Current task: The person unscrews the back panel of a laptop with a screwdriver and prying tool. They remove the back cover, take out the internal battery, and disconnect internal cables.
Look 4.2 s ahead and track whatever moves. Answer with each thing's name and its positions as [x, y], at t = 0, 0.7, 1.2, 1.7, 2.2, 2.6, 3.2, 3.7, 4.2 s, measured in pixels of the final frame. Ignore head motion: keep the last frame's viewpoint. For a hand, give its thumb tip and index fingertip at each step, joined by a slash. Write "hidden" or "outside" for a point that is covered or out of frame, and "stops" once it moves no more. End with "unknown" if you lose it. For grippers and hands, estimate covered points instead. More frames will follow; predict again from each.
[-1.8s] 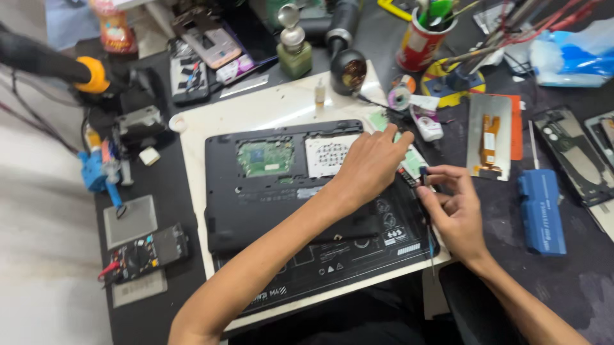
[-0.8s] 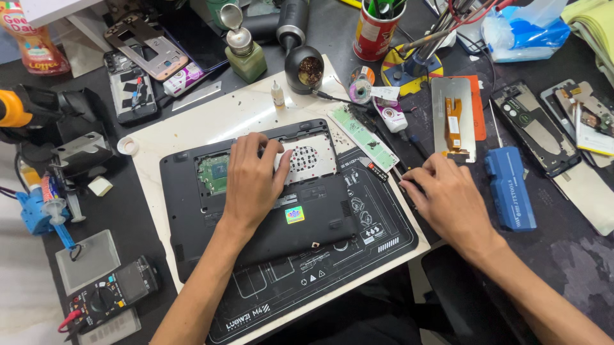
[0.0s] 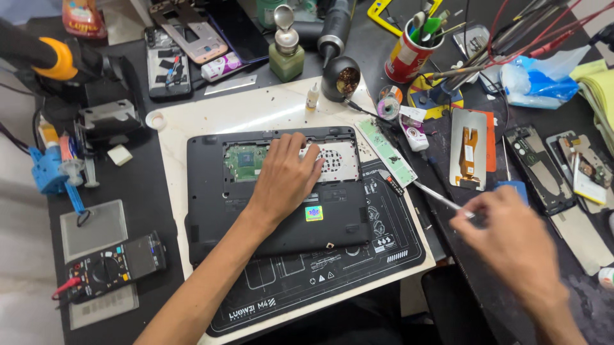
red Acer laptop: [278, 195] [278, 195] [278, 195] [278, 195] [278, 195] [283, 197] [288, 195] [285, 195] [249, 160]
black laptop bottom cover: [278, 196] [278, 196] [278, 196] [278, 196] [278, 196] [283, 200] [287, 199] [285, 206] [254, 169]
black plastic pry tool: hidden hidden hidden [462, 27] [419, 192] [379, 224] [362, 230] [349, 241] [365, 228]
slim silver metal tool: [441, 199] [466, 10] hidden hidden hidden hidden hidden hidden hidden
left hand: [320, 162]/[312, 154] [324, 162]/[313, 154] [325, 160]/[315, 152] [324, 159]/[315, 149] [299, 144]/[286, 133] [306, 146]/[285, 136] [311, 143]/[283, 134] [332, 164]/[277, 146] [290, 164]/[239, 144]
right hand: [458, 219]/[471, 214] outside [454, 18]/[453, 12] [454, 25]/[457, 22] [429, 192]/[429, 177] [389, 229]/[380, 217] [374, 243]/[364, 217] [373, 248]/[362, 226] [371, 243]/[367, 216]

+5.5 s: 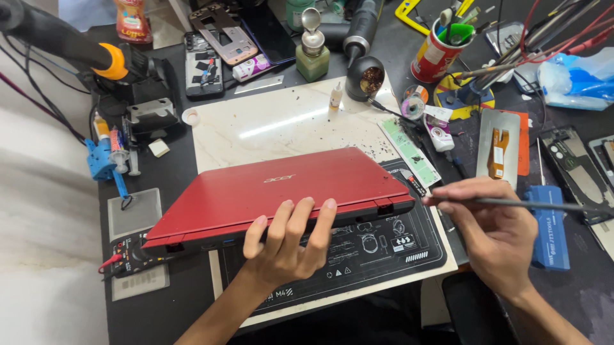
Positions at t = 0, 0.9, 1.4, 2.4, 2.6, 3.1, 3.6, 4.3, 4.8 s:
red Acer laptop: [283, 199] [285, 200] [286, 198] [271, 199] [270, 192] [273, 181] [272, 181] [286, 191] [300, 192]
black laptop bottom cover: [283, 230] [284, 234] [286, 228] [275, 231] [274, 215] [275, 191] [275, 192] [290, 215] [317, 217]
black plastic pry tool: [508, 203] [491, 178] [487, 239] [448, 238] [446, 197] [442, 179] [428, 167] [340, 198] [249, 218]
left hand: [327, 221]/[330, 204] [327, 209]/[335, 205] [325, 211]/[335, 203] [330, 210]/[337, 195] [331, 200]/[336, 182] [283, 188]/[259, 167] [238, 197]/[153, 181] [242, 213]/[180, 207] [246, 214]/[187, 207]
right hand: [446, 207]/[451, 197] [429, 201]/[438, 192] [429, 209]/[434, 204] [361, 211]/[363, 204] [361, 186]/[360, 182] [372, 154]/[367, 158] [372, 154]/[368, 154] [294, 214]/[284, 206] [217, 236]/[200, 228]

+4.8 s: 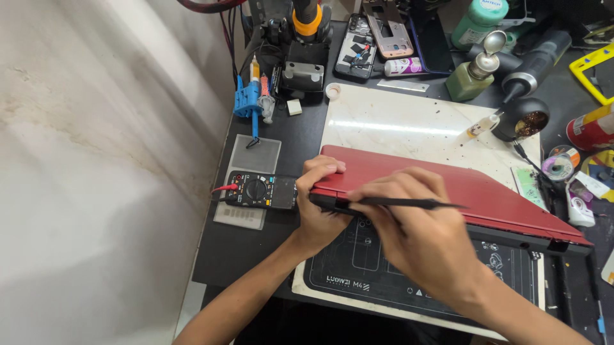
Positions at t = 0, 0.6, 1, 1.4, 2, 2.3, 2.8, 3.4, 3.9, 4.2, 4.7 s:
red Acer laptop: [441, 199] [437, 190] [431, 159] [428, 165] [455, 156] [479, 181] [451, 226] [444, 233] [476, 238] [481, 238] [473, 237]
black laptop bottom cover: [451, 230] [433, 212] [430, 162] [425, 170] [449, 167] [472, 194] [449, 229] [443, 236] [475, 240] [480, 240] [472, 239]
black plastic pry tool: [408, 203] outside outside [576, 204] outside outside outside outside outside outside outside
left hand: [370, 198]/[331, 169] [367, 186]/[321, 162] [366, 151]/[395, 107] [363, 137]/[397, 120] [384, 136]/[402, 101] [378, 140]/[397, 105] [378, 179]/[392, 146] [392, 177]/[407, 156] [547, 198]/[572, 195] [551, 197]/[574, 196] [539, 193]/[564, 200]
right hand: [364, 207]/[359, 193] [586, 186]/[600, 174] [602, 202]/[596, 199] [511, 222]/[504, 209] [556, 268]/[555, 257] [608, 342]/[603, 339] [600, 298]/[589, 289] [582, 283]/[567, 276] [596, 261]/[578, 254] [587, 230]/[564, 217] [581, 233]/[560, 225]

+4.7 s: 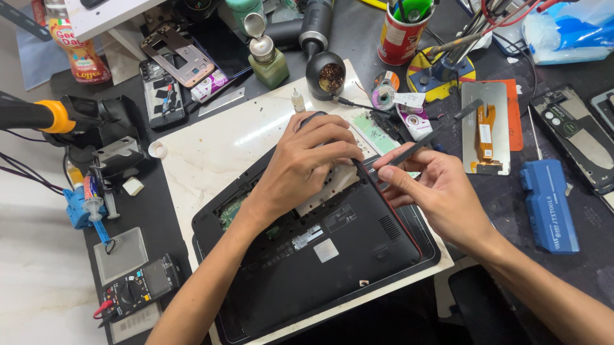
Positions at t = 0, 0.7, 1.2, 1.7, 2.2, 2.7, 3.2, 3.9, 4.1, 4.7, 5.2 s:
red Acer laptop: [309, 232] [296, 237] [289, 241] [286, 245] [276, 243] [277, 241] [275, 244] [275, 245] [275, 244] [276, 243] [281, 247]
black laptop bottom cover: [309, 234] [299, 234] [295, 234] [293, 235] [291, 233] [291, 233] [293, 234] [293, 235] [291, 235] [291, 234] [298, 237]
black plastic pry tool: [429, 139] [463, 195] [482, 234] [469, 277] [457, 277] [450, 290] [447, 294] [446, 314] [426, 315] [402, 316] [443, 278]
left hand: [338, 158]/[354, 155] [334, 159]/[353, 158] [331, 161]/[350, 156] [330, 160]/[346, 157] [331, 159]/[342, 156] [333, 159]/[341, 157] [334, 159]/[342, 157] [335, 160]/[342, 158] [335, 161]/[341, 159] [339, 161]/[343, 158] [350, 166]/[351, 163]
right hand: [386, 173]/[377, 169] [424, 223]/[413, 221] [435, 243]/[425, 238] [417, 261]/[419, 260] [400, 271]/[403, 261] [391, 276]/[395, 269] [398, 281]/[402, 269] [391, 287]/[394, 274] [374, 295]/[376, 283] [356, 306]/[355, 292] [384, 276]/[386, 266]

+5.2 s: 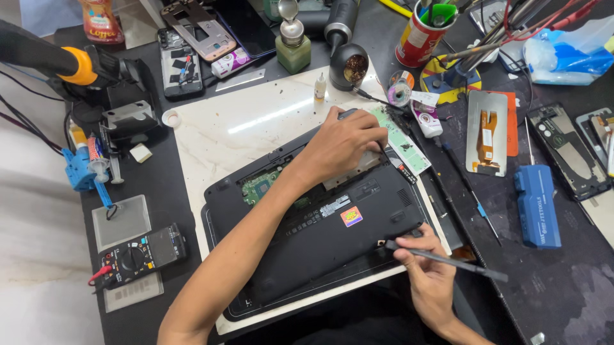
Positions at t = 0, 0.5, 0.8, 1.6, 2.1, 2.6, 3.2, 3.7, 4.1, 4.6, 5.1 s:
black laptop bottom cover: [319, 211] [326, 211] [318, 212] [304, 208] [310, 208] [321, 216] [325, 219] [311, 232] [443, 210] outside outside
black plastic pry tool: [448, 261] [490, 156] [487, 154] [479, 165] stops
left hand: [377, 147]/[379, 145] [377, 156]/[379, 155] [378, 158]/[383, 154] [372, 152]/[391, 146] [375, 154]/[394, 146] [369, 143]/[376, 124] [258, 156]/[261, 136] [188, 181]/[207, 179] [274, 157]/[306, 147] [506, 252]/[504, 223] outside
right hand: [396, 253]/[399, 244] [483, 189]/[488, 173] [496, 181]/[506, 166] [397, 191]/[397, 181] [395, 192]/[391, 182] [399, 197]/[388, 182] [416, 196]/[392, 179] [448, 169]/[411, 161] [567, 221]/[530, 205] outside outside

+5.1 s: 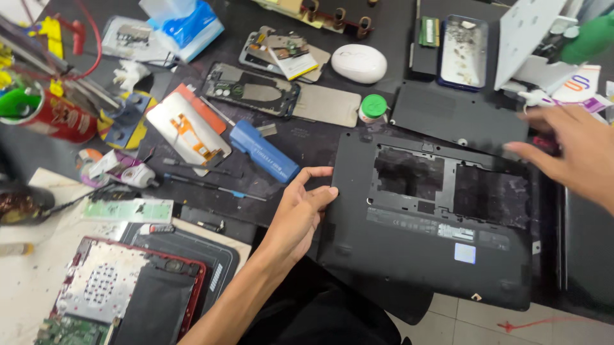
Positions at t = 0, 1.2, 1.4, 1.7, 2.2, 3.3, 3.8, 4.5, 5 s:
red Acer laptop: [125, 307] [125, 307] [125, 307] [125, 307] [125, 307] [137, 337] [113, 343] outside outside
black laptop bottom cover: [430, 218] [443, 189] [404, 215] [345, 255] hidden hidden hidden hidden hidden
black precision screwdriver with blue tape: [213, 187] [213, 187] [213, 187] [213, 187] [225, 182] [200, 238] [185, 251] outside outside
small black laptop access panel: [459, 117] [446, 146] hidden hidden hidden hidden hidden hidden hidden
left hand: [334, 192]/[334, 173] [374, 245]/[395, 213] [379, 335]/[393, 314] outside/[348, 337] outside outside outside outside outside
right hand: [510, 150]/[526, 120] [446, 164]/[437, 124] unknown

